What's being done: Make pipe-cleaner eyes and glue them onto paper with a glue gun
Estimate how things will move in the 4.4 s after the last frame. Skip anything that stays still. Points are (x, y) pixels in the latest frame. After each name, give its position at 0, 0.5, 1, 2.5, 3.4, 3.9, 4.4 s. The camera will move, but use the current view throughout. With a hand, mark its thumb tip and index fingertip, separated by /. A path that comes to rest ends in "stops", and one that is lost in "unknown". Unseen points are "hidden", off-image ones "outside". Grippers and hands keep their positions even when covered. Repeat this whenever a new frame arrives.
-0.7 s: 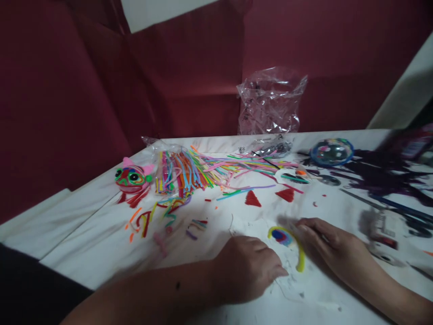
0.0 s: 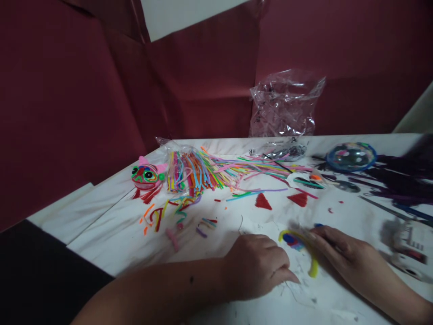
left hand: (305, 282)/(283, 269) outside/(281, 309) (279, 262)/(271, 267) (281, 231)/(281, 241) (290, 267)/(290, 269) (289, 264)/(291, 264) (293, 263)/(293, 266)
right hand: (312, 239)/(310, 242) (333, 218)/(325, 220) (323, 229)/(317, 228) (326, 256)/(323, 264) (309, 253)/(311, 264) (324, 256)/(325, 268) (324, 248)/(319, 254)

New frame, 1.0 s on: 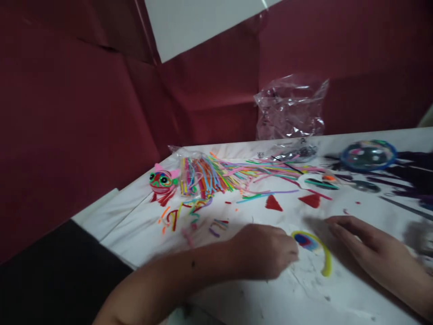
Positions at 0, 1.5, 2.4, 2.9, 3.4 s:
left hand: (286, 256)/(279, 261) (289, 229)/(290, 238) (299, 262)/(300, 265) (298, 260)/(301, 260) (301, 258)/(302, 262)
right hand: (332, 227)/(326, 226) (335, 252)/(333, 260) (319, 250)/(321, 261) (334, 253)/(335, 264) (335, 246)/(329, 251)

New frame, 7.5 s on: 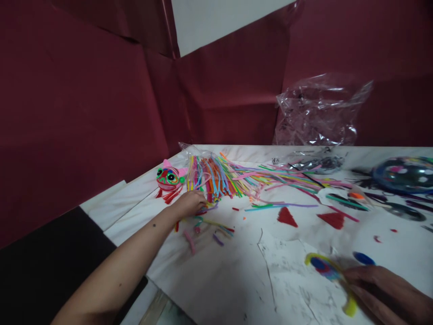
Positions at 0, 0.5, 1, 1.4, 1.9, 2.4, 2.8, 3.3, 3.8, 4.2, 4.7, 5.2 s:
short pale yellow pipe cleaner: hidden hidden hidden (215, 198) (345, 305) (369, 251) (348, 264) (348, 290) (352, 261) (336, 273) (351, 262) (360, 254)
left hand: (204, 203)/(204, 207) (199, 195)/(200, 198) (212, 211)/(211, 216) (211, 199)/(210, 204) (318, 289)/(305, 300) (347, 316)/(341, 319) outside (332, 321)/outside (332, 319)/outside (339, 321)/outside (330, 320)/outside (320, 290)/(331, 309)

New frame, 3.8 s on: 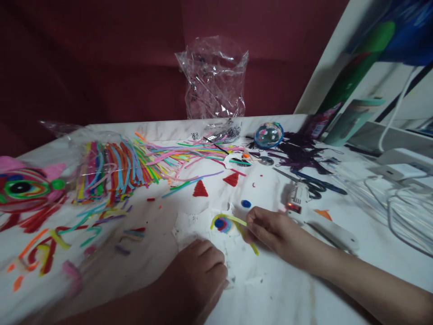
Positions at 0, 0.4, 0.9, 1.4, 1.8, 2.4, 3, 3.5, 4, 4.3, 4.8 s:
white paper sheet with pencil sketches: (227, 252) (227, 252) (227, 252) (227, 252) (227, 252) (227, 252) (227, 252) (227, 252) (227, 252) (227, 252) (215, 246)
pipe-cleaner eye with yellow outline: (224, 224) (224, 224) (224, 224) (224, 224) (224, 224) (224, 224) (224, 224) (224, 224) (224, 224) (224, 224) (215, 213)
short pale yellow pipe cleaner: (235, 219) (226, 235) (235, 219) (241, 210) (243, 211) stops
left hand: (223, 278)/(223, 287) (226, 277)/(222, 290) (223, 278)/(219, 290) (213, 262)/(221, 272) (199, 231)/(205, 232) (205, 229)/(211, 224) (209, 232)/(217, 217) (207, 217)/(215, 213) (207, 216)/(210, 207) (213, 225)/(214, 203) (213, 220)/(211, 201)
right hand: (249, 224)/(252, 233) (240, 234)/(239, 243) (252, 221)/(251, 229) (249, 220)/(245, 227) (249, 215)/(246, 221) (239, 236)/(231, 237) (239, 238)/(229, 237) (241, 235)/(233, 237) (266, 194)/(256, 194) (248, 222)/(238, 217) (243, 227)/(234, 212)

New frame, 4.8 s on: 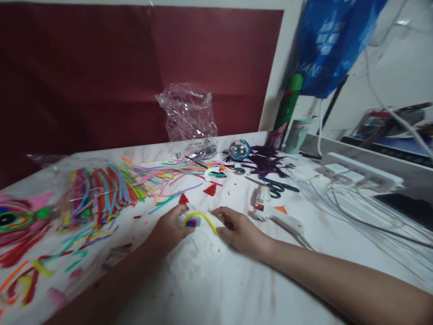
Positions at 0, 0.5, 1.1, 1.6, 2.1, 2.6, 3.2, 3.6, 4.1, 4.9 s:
white paper sheet with pencil sketches: (196, 250) (184, 274) (187, 261) (187, 252) (182, 242) (180, 251) (181, 255) (182, 252) (182, 256) (172, 260)
pipe-cleaner eye with yellow outline: (196, 221) (188, 239) (184, 229) (181, 226) (178, 219) (182, 227) (184, 232) (185, 230) (186, 234) (168, 229)
black-handled scissors: (268, 187) (268, 187) (268, 186) (271, 185) (216, 226) (207, 227) (202, 230) (202, 231) (203, 228) (228, 180)
left hand: (194, 227)/(192, 211) (195, 229)/(192, 237) (189, 217)/(191, 217) (185, 213)/(186, 214) (179, 209)/(181, 208) (182, 216)/(183, 207) (185, 219)/(185, 211) (186, 217)/(184, 211) (188, 221)/(187, 216) (179, 213)/(178, 214)
right hand: (219, 230)/(212, 218) (210, 239)/(208, 235) (267, 179)/(266, 179) (270, 188)/(270, 180) (228, 238)/(216, 223) (217, 238)/(207, 225) (206, 242)/(203, 231) (205, 242)/(205, 232) (212, 240)/(203, 229) (234, 185)/(229, 179)

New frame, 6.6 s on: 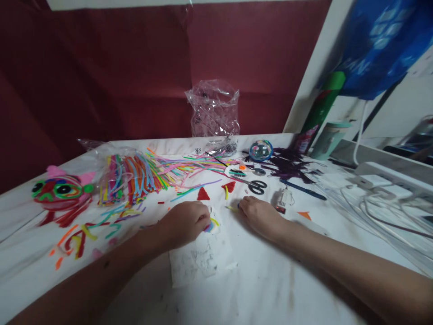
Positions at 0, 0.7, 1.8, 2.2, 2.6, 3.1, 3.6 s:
short pale yellow pipe cleaner: (232, 209) (203, 232) (210, 230) stops
left hand: (208, 222)/(204, 233) (201, 265)/(203, 263) (206, 268)/(208, 251) (210, 277)/(207, 253) (203, 261)/(206, 253) (201, 260)/(205, 253) (207, 265)/(208, 253)
right hand: (244, 210)/(242, 215) (212, 234)/(213, 243) (225, 223)/(222, 229) (218, 226)/(219, 234) stops

